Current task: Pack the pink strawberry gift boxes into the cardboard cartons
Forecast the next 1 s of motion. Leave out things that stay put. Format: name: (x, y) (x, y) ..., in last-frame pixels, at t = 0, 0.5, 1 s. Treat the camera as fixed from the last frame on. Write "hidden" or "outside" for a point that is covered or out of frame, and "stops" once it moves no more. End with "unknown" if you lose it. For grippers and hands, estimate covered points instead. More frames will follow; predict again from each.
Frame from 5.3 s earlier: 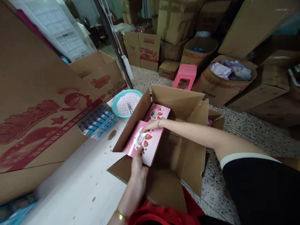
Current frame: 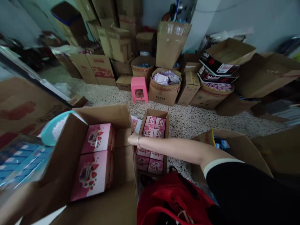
pink strawberry gift box: hidden (161, 180) (197, 219)
open brown cardboard carton: hidden (153, 157) (198, 196)

